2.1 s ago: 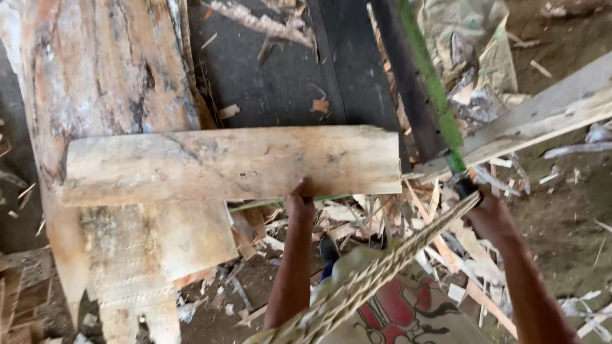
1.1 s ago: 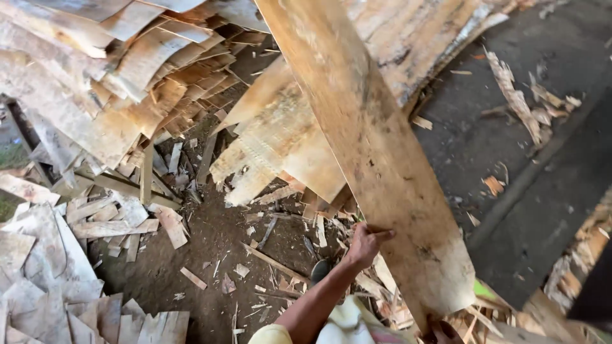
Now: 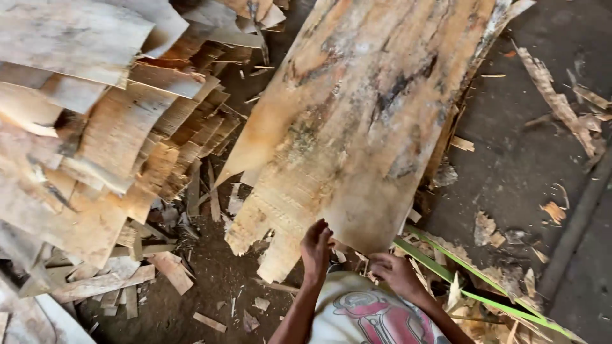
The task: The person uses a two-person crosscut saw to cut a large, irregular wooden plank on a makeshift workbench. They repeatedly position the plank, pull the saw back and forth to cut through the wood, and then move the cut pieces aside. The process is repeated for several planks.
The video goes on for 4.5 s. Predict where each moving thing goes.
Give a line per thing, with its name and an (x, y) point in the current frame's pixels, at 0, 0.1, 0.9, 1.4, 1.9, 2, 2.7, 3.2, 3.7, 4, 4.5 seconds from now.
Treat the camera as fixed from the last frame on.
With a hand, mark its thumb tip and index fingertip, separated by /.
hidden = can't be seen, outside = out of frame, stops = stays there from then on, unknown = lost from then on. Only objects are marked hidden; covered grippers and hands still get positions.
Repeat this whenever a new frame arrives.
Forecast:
large ragged veneer sheet with forked end: (349, 105) (349, 105) (369, 104) (371, 113) (362, 124) (361, 125) (348, 136) (363, 137) (388, 144) (386, 152) (428, 153)
narrow stained veneer piece with square end: (406, 129) (406, 129) (414, 141) (421, 142) (429, 142) (428, 143) (432, 147) (453, 149) (475, 170) (458, 172) (565, 170)
left hand: (323, 228)/(319, 217) (328, 232)/(324, 221) (292, 214)/(271, 205) (304, 212)/(279, 201) (298, 199)/(267, 199) (293, 195)/(264, 196) (279, 177)/(275, 179) (309, 202)/(297, 188) (326, 202)/(318, 195) (327, 201)/(327, 198) (355, 194)/(351, 194)
right hand: (370, 268)/(369, 256) (383, 265)/(386, 255) (384, 247)/(388, 234) (398, 256)/(416, 246) (413, 255)/(425, 242) (414, 258)/(438, 247) (438, 261)/(445, 246) (479, 275)/(502, 262) (483, 296)/(494, 280) (457, 269)/(488, 263) (573, 299)/outside

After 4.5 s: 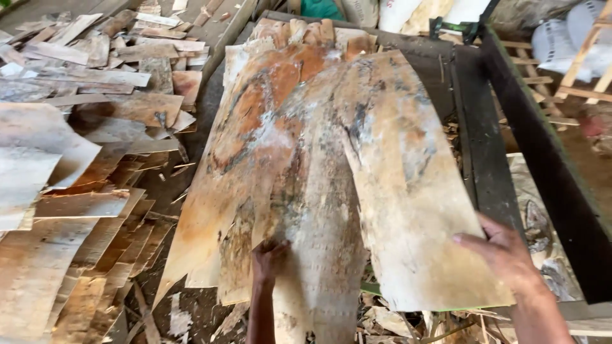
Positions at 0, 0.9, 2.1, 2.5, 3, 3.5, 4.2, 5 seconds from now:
large ragged veneer sheet with forked end: (325, 182) (440, 223) (453, 230) (453, 234) (431, 221) (441, 227) (454, 226) (471, 237)
narrow stained veneer piece with square end: (406, 158) (392, 182) (411, 193) (441, 193) (396, 187) (385, 187) (359, 174) (364, 176)
left hand: (286, 242)/(283, 244) (353, 304)/(375, 309) (382, 296)/(382, 295) (386, 278)/(383, 274) (351, 285)/(344, 281) (356, 288)/(351, 283) (290, 280)/(285, 289) (447, 322)/(436, 307)
right hand: (454, 236)/(466, 209) (390, 256)/(403, 230) (485, 334)/(509, 307) outside/(466, 322) (466, 308)/(480, 292) (491, 326)/(502, 309) (498, 323)/(506, 301) (497, 327)/(497, 308)

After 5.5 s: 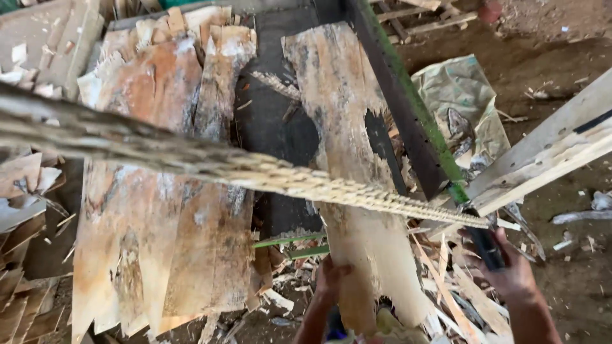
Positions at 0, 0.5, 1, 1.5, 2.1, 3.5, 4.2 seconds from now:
large ragged veneer sheet with forked end: (349, 167) (349, 162) (348, 157) (348, 146) (347, 137) (344, 132) (343, 133)
long green cutter blade with black handle: (402, 105) (396, 97) (388, 99) (384, 99) (379, 103) (382, 102) (392, 108)
braided rope: (249, 172) (249, 172) (249, 172) (249, 172) (281, 273) (361, 244) (383, 251)
left hand: (348, 270)/(347, 256) (356, 254)/(350, 245) (355, 249)/(348, 233) (343, 224)/(349, 221) (355, 228)/(354, 223) (345, 195)/(344, 193) (344, 198)/(343, 196)
right hand: (496, 232)/(473, 223) (448, 241)/(448, 209) (446, 241)/(447, 206) (446, 237)/(448, 206) (433, 253)/(440, 233) (443, 242)/(451, 227) (442, 251)/(449, 234)

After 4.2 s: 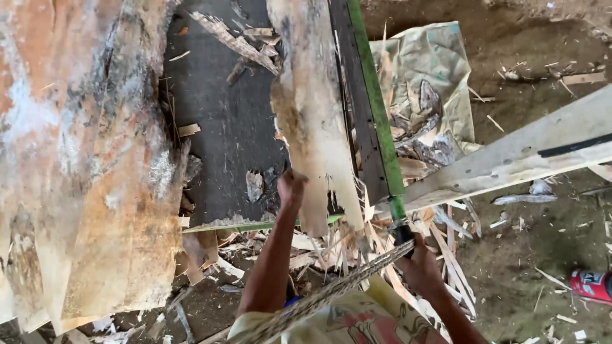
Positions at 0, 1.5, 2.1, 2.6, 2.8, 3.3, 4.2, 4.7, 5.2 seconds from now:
large ragged veneer sheet with forked end: (311, 105) (296, 129) (296, 111) (306, 128) (308, 128) (311, 135) (318, 123) (320, 113) (321, 117)
long green cutter blade with black handle: (365, 100) (376, 105) (376, 105) (376, 105) (376, 105) (376, 105) (354, 99) (347, 94) (347, 104)
braided rope: (325, 291) (174, 274) (174, 274) (174, 274) (174, 274) (174, 274) (174, 274) (174, 274) (238, 343)
thin veneer offcut strip: (363, 196) (387, 248) hidden hidden hidden hidden hidden hidden hidden
left hand: (305, 181)/(304, 178) (340, 211)/(318, 190) (316, 195)/(312, 172) (291, 223)/(291, 208) (294, 224)/(294, 220) (296, 229)/(295, 216) (308, 208)/(312, 204) (314, 193)/(311, 180) (314, 188)/(311, 172)
right hand: (396, 255)/(407, 237) (379, 278)/(380, 280) (371, 280)/(369, 275) (377, 256)/(371, 253) (377, 242)/(364, 240) (416, 246)/(396, 232) (397, 248)/(403, 212) (395, 247)/(400, 220) (391, 249)/(395, 229)

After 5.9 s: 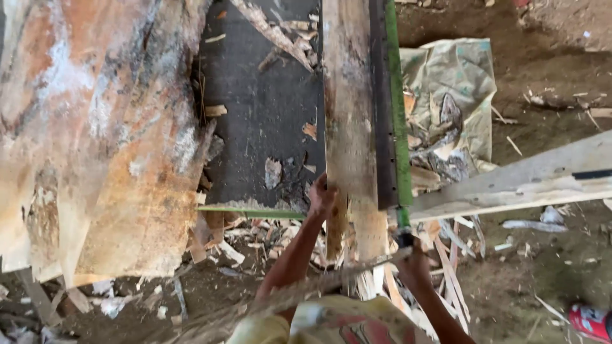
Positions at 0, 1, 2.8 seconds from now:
large ragged veneer sheet with forked end: (349, 110) (341, 129) (332, 128)
long green cutter blade with black handle: (388, 105) (420, 103) (420, 103)
left hand: (337, 182)/(336, 168) (316, 200)/(303, 177) (315, 129)/(313, 126)
right hand: (401, 250)/(411, 234) (381, 222)/(376, 219) (448, 324)/(441, 319)

